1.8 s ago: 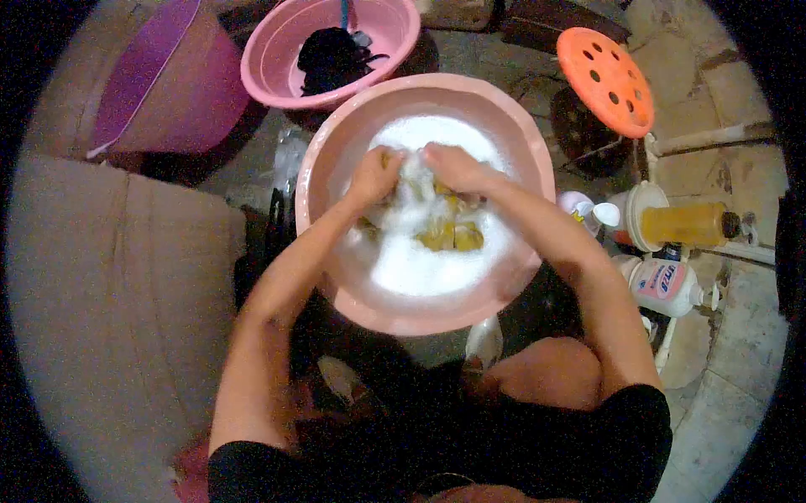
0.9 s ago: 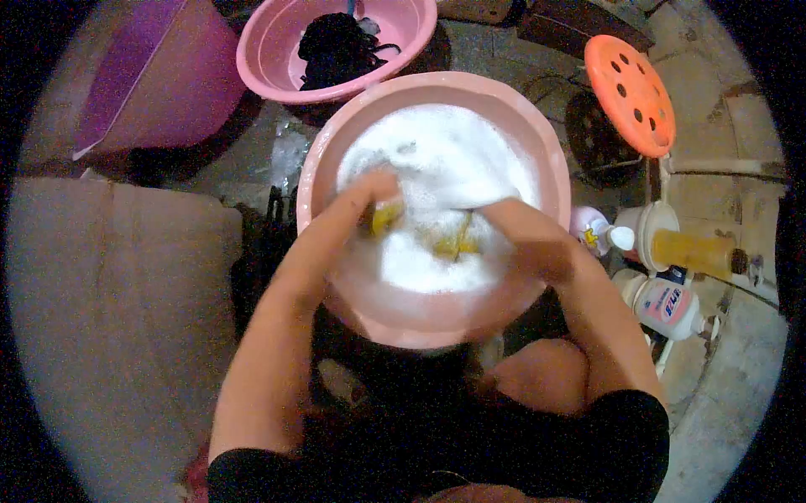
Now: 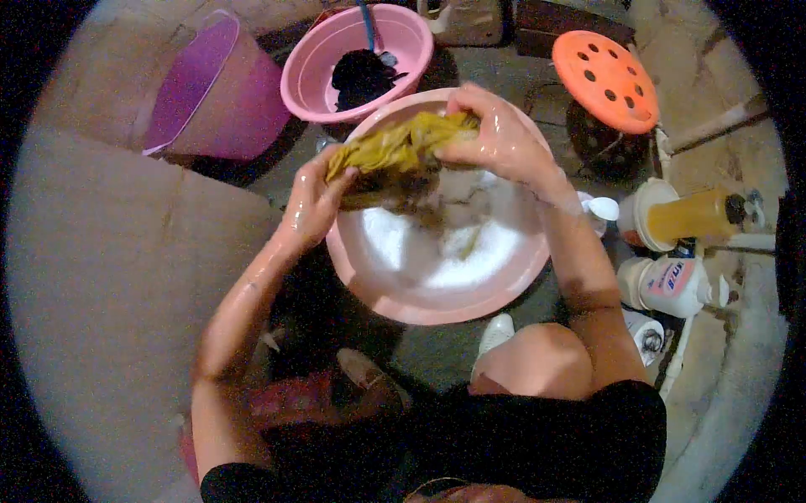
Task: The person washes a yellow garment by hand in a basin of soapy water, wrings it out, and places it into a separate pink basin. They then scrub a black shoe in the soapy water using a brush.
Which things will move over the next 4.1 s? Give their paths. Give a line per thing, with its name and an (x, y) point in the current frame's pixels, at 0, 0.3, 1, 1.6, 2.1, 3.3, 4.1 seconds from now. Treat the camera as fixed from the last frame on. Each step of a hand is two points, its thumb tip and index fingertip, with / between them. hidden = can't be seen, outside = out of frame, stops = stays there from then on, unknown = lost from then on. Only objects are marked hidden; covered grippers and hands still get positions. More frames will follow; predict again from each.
yellow garment: (403, 153) (396, 167) (437, 230) (404, 230) (425, 222) (426, 209) (423, 221)
left hand: (360, 171)/(364, 156) (379, 206)/(392, 183) (425, 207)/(408, 162) (395, 171)/(398, 165) (404, 203)/(400, 183) (408, 144)/(424, 155) (385, 157)/(407, 165)
right hand: (450, 149)/(464, 127) (436, 140)/(438, 111) (448, 229)/(459, 194) (414, 170)/(413, 174) (452, 180)/(460, 170) (437, 154)/(446, 151) (387, 164)/(390, 173)

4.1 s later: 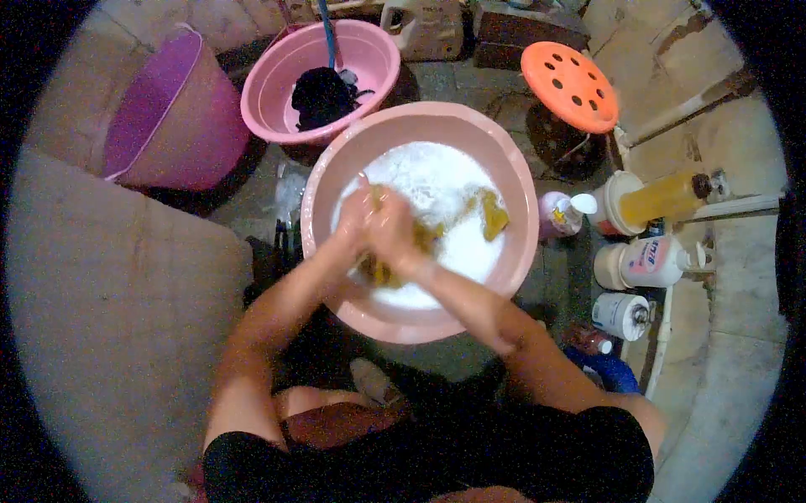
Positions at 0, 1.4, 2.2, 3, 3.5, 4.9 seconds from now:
yellow garment: (409, 236) (386, 203) (374, 212) (389, 226) (404, 215) (424, 225)
left hand: (363, 174)/(386, 181) (405, 211)/(406, 212) (391, 207)/(401, 213) (392, 225)/(374, 188) (438, 250)/(442, 218) (408, 239)/(389, 204)
right hand: (373, 179)/(374, 189) (433, 190)/(428, 181) (398, 187)/(400, 192) (386, 191)/(388, 177) (401, 163)/(404, 157) (404, 224)/(408, 194)

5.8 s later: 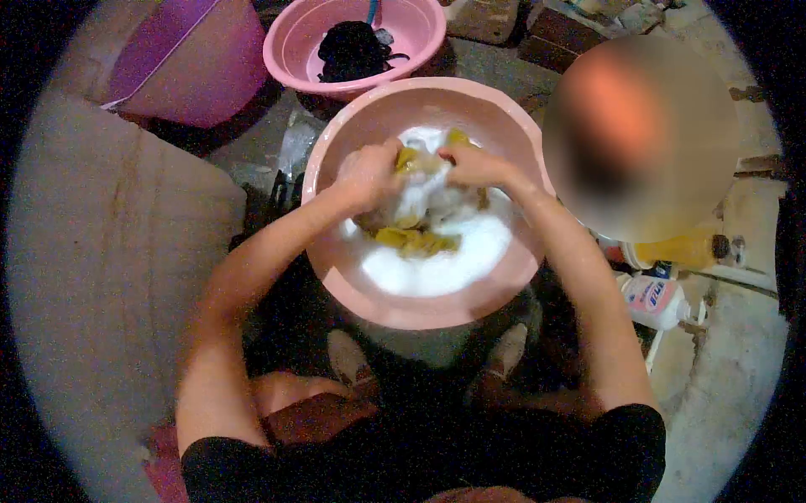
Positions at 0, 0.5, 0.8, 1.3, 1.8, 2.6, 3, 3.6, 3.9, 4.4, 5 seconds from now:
yellow garment: (418, 199) (406, 200) (406, 199) (408, 178) (511, 63) (429, 179) (456, 199) (433, 202) (415, 223) (436, 202) (422, 211)
left hand: (409, 175)/(395, 155) (392, 253)/(400, 181) (403, 186)/(403, 159) (381, 191)/(402, 155) (433, 191)/(425, 105) (401, 197)/(399, 159) (391, 211)/(396, 164) (379, 160)/(374, 171) (384, 156)/(418, 181) (390, 163)/(378, 140) (370, 141)/(399, 155)
right hand: (438, 178)/(433, 160) (408, 227)/(416, 185) (416, 174)/(419, 160) (421, 173)/(430, 170) outside (403, 203)/(418, 117) (422, 197)/(417, 156) (422, 180)/(429, 169) (350, 262)/(354, 233) (459, 210)/(459, 154) (384, 199)/(397, 174)

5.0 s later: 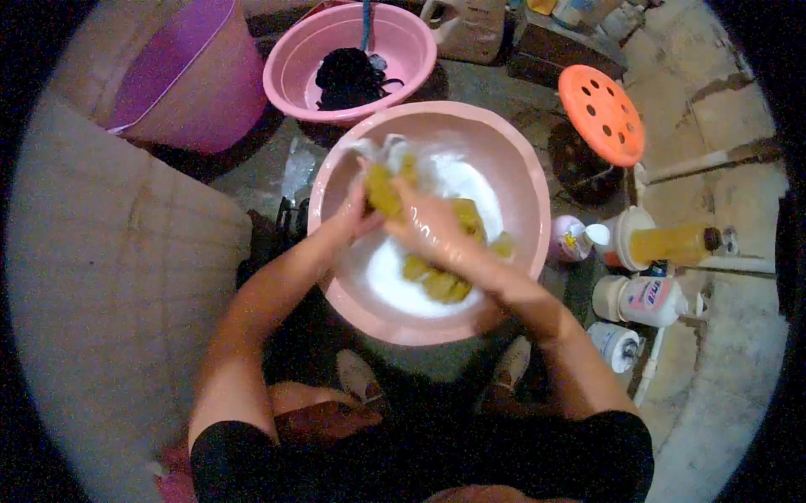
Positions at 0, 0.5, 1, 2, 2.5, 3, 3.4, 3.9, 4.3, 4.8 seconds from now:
yellow garment: (426, 229) (415, 223) (427, 220) (418, 237) (485, 130) (489, 107) (476, 154) (473, 171) (453, 182) (446, 202)
left hand: (373, 164)/(401, 178) (375, 174)/(396, 175) (402, 204)/(395, 172) (382, 211)/(389, 172) (422, 264)/(391, 121) (395, 142)/(372, 101) (441, 152)/(408, 116) (388, 225)/(389, 154) (357, 145)/(391, 143) (380, 156)/(410, 158)
right hand: (389, 218)/(401, 194) (380, 201)/(388, 194) (426, 186)/(423, 172) (418, 233)/(423, 211) (402, 112)/(415, 55) (437, 124)/(472, 38) (487, 201)/(441, 186) (528, 178)/(506, 156) (507, 185)/(483, 157) (492, 177)/(458, 157)

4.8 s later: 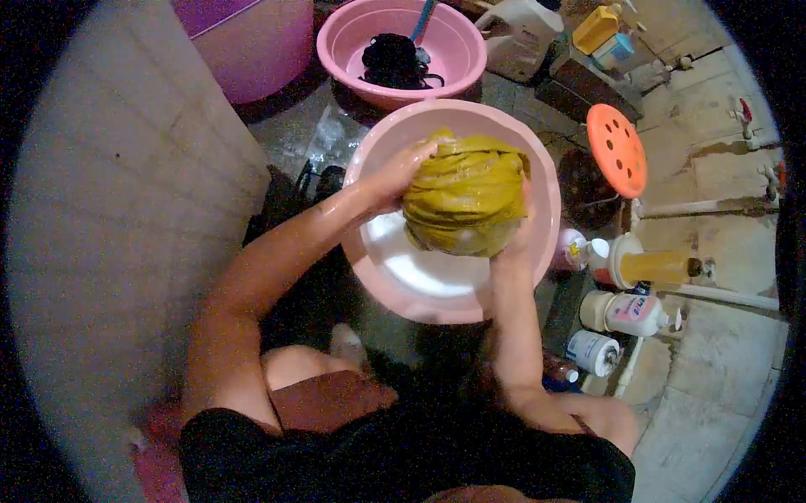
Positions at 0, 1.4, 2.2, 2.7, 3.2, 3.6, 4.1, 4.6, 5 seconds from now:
yellow garment: (466, 195) (400, 53) stops
large pale pink wash basin: (451, 211) (451, 208) (449, 208) (472, 219) (485, 216) stops
left hand: (439, 137)/(458, 146) (373, 165)/(360, 133) (369, 157)/(361, 146) (376, 169)/(361, 152) (369, 155)/(359, 146) (372, 134)/(361, 125) (319, 136)/(318, 127) (395, 129)/(395, 116) (366, 204)/(349, 182)
right hand: (527, 178)/(499, 156) (494, 158)/(494, 135) (521, 142)/(529, 127) (547, 176)/(544, 146) unknown

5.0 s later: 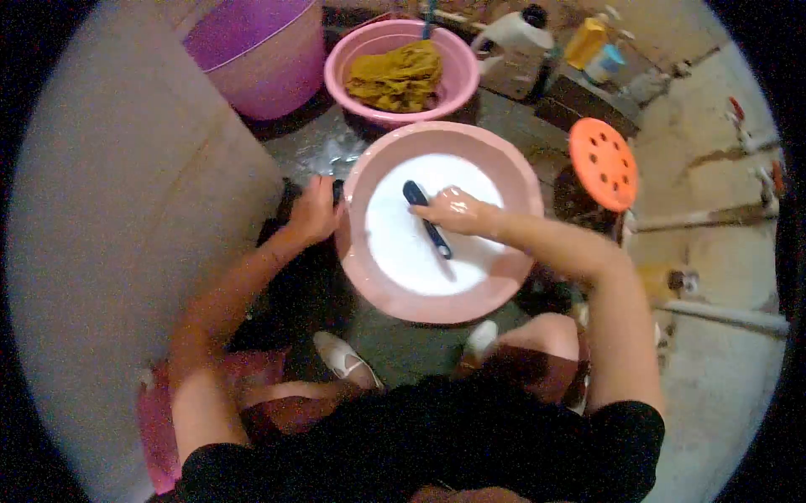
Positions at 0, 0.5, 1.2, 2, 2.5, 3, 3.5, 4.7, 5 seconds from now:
large pale pink wash basin: (440, 223) (434, 213) (438, 214) (445, 218) (449, 183) stops
left hand: (348, 203)/(336, 183) (353, 239)/(366, 252) (360, 206)/(343, 183) (367, 208)/(354, 182) outside unknown
right hand: (436, 211)/(422, 206) (433, 227)/(429, 213) (432, 224)/(437, 219) (454, 173)/(458, 173) outside unknown

